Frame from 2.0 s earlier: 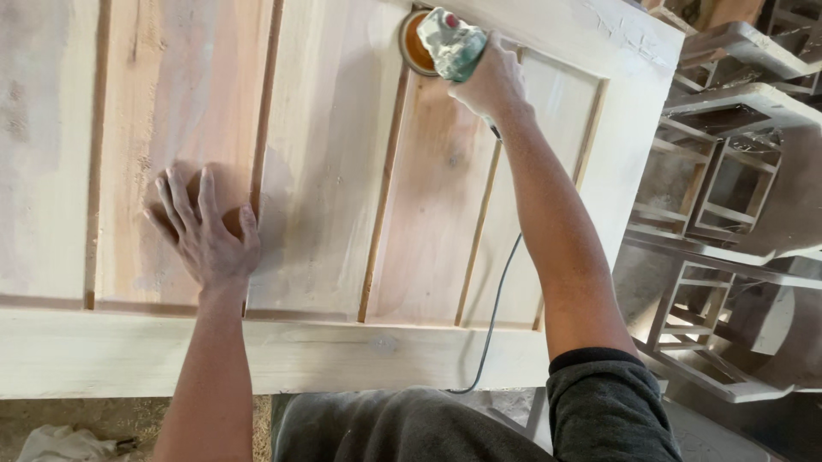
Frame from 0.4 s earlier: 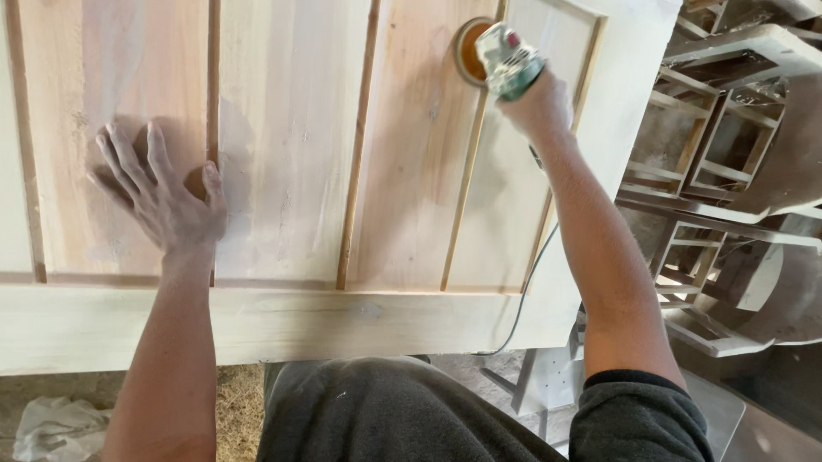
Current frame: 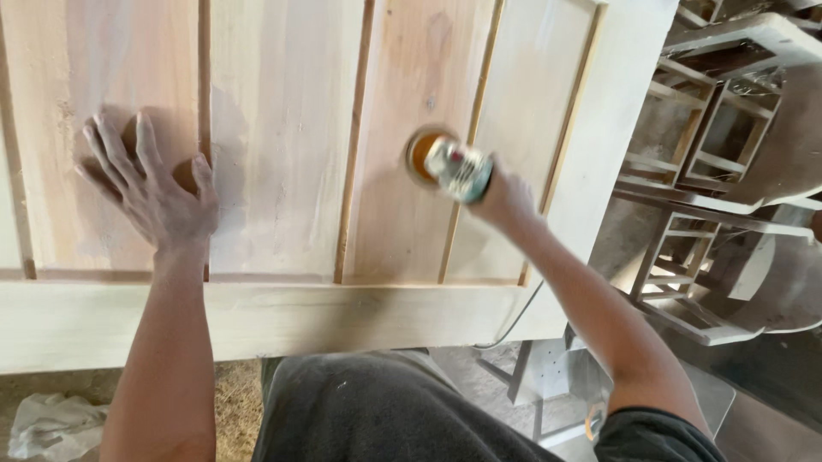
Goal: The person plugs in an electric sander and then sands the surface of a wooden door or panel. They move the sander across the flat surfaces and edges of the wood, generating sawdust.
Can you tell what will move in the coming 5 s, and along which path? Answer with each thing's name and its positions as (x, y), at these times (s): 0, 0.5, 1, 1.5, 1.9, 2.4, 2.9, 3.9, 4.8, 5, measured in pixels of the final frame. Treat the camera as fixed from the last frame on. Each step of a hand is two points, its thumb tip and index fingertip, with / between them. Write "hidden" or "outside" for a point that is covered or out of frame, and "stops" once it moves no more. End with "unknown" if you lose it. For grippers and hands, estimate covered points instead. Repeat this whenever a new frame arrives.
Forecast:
green and white electric disc sander: (460, 172) (476, 117) (487, 70) (462, 96) (450, 130) (459, 85) (481, 55) (431, 45) (421, 69) (442, 27)
left hand: (195, 170)/(143, 122) (199, 171)/(140, 126) (205, 157)/(141, 119) (205, 161)/(139, 121) stops
right hand: (466, 198)/(492, 161) (476, 148)/(503, 117) (482, 106)/(511, 74) (456, 128)/(487, 92) (451, 162)/(477, 131) (462, 120)/(485, 86) (474, 87)/(503, 52) (433, 88)/(460, 41) (428, 107)/(455, 66) (438, 68)/(469, 26)

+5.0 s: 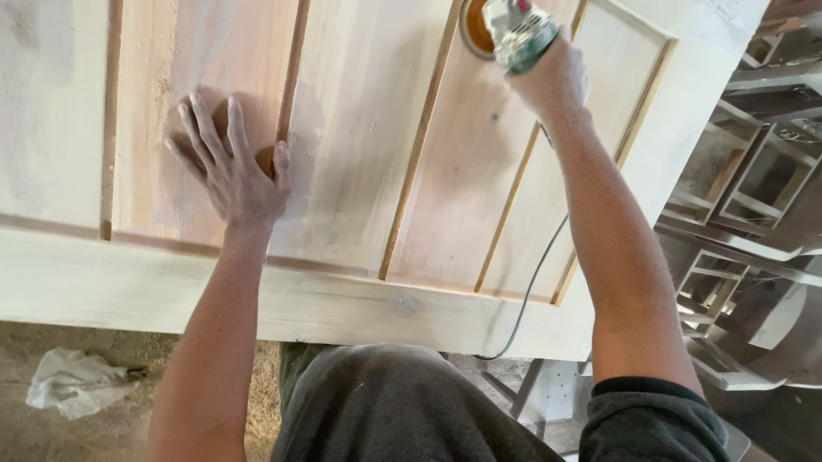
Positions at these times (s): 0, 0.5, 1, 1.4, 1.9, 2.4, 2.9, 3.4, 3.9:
green and white electric disc sander: (520, 37) outside (587, 30) (607, 40) (600, 42) (610, 51) outside (520, 72) (499, 65)
right hand: (509, 76)/(547, 39) (503, 31)/outside (567, 70)/(605, 34) (584, 85)/(620, 57) (581, 81)/(618, 58) (588, 77)/(621, 52) (494, 20)/outside (510, 102)/(539, 73) (493, 100)/(528, 63)

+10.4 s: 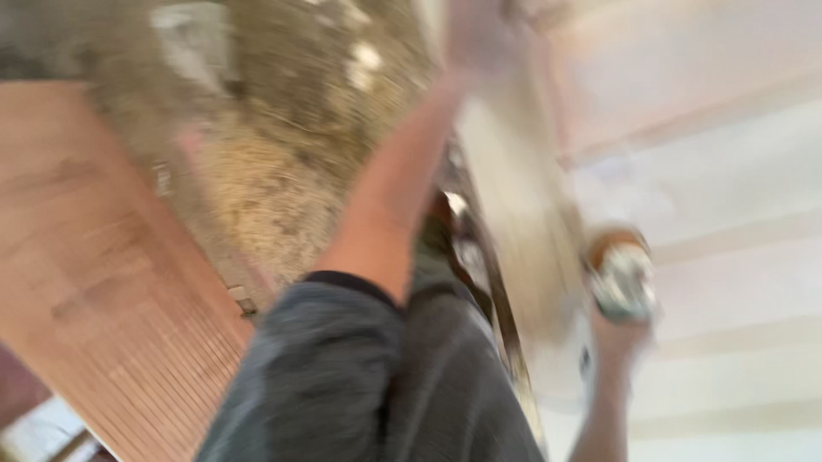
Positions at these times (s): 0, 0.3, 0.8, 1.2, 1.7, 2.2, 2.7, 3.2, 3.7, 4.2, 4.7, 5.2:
green and white electric disc sander: (623, 282) (662, 379) (659, 212) (589, 184) (655, 146) (749, 85) (616, 145) (733, 98) (654, 119) (722, 102) (652, 112) (724, 90)
left hand: (533, 34)/outside (668, 117)/(676, 60) (505, 13)/outside outside outside outside outside outside outside outside outside outside
right hand: (592, 288)/(648, 287) (599, 342)/(637, 337) (631, 230)/(679, 216) (571, 212)/(625, 188) (621, 170)/(672, 155) (700, 114)/(762, 102) (599, 182)/(659, 153) (696, 123)/(755, 102) (628, 150)/(683, 121) (687, 132)/(748, 112) (619, 140)/(694, 112) (684, 124)/(745, 101)

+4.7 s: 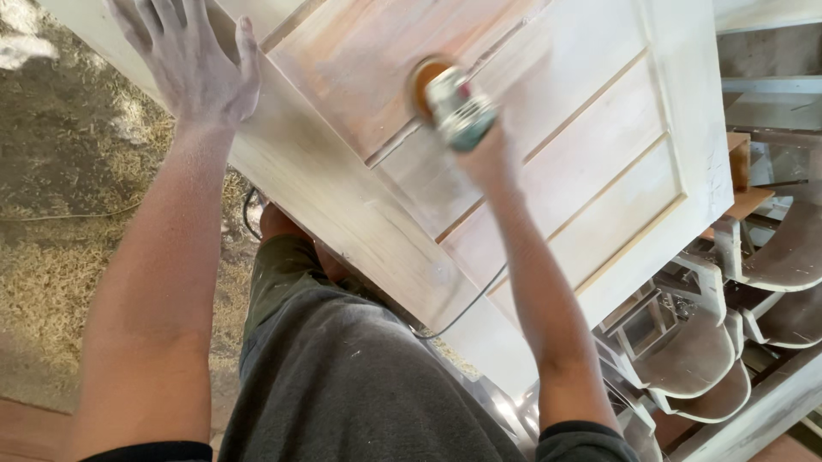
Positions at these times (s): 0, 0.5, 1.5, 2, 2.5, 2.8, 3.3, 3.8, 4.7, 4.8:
green and white electric disc sander: (460, 112) (506, 83) (543, 130) (478, 178) (503, 173) (484, 201) (552, 145) (478, 170) (570, 118) (537, 136)
left hand: (255, 17)/outside (253, 17)/outside (247, 18)/outside (247, 22)/outside (242, 21)/outside (248, 22)/outside (244, 28)/outside (247, 23)/outside (240, 30)/outside (240, 30)/outside
right hand: (442, 140)/(491, 106) (487, 117)/(524, 89) (515, 154)/(555, 140) (471, 205)/(508, 179) (487, 192)/(538, 172) (473, 225)/(518, 202) (526, 169)/(559, 156) (469, 193)/(515, 170) (545, 135)/(583, 119) (516, 159)/(552, 138)

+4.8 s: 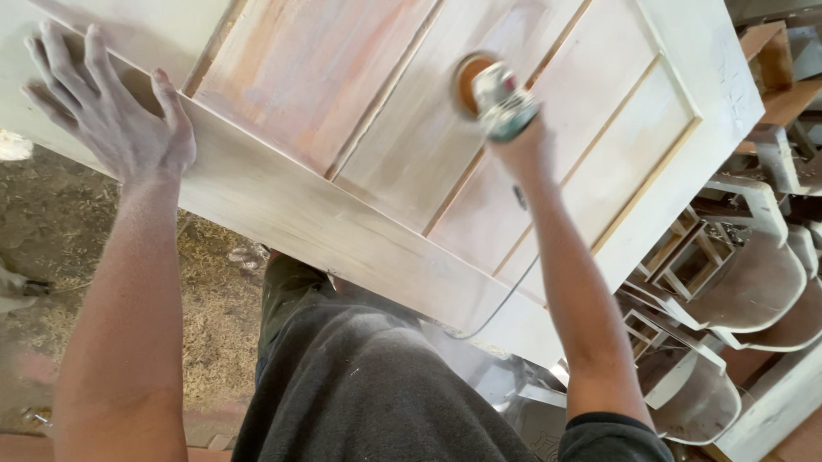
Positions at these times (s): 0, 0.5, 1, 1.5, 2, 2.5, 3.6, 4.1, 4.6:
green and white electric disc sander: (502, 104) (495, 76) (557, 23) (504, 136) (572, 38) (485, 151) (443, 183) (515, 91) (527, 39)
right hand: (486, 134)/(520, 101) (483, 111)/(521, 78) (531, 48)/(572, 9) (495, 163)/(543, 128) (544, 68)/(585, 40) (480, 179)/(522, 139) (445, 211)/(482, 172) (503, 124)/(543, 93) (503, 68)/(543, 32)

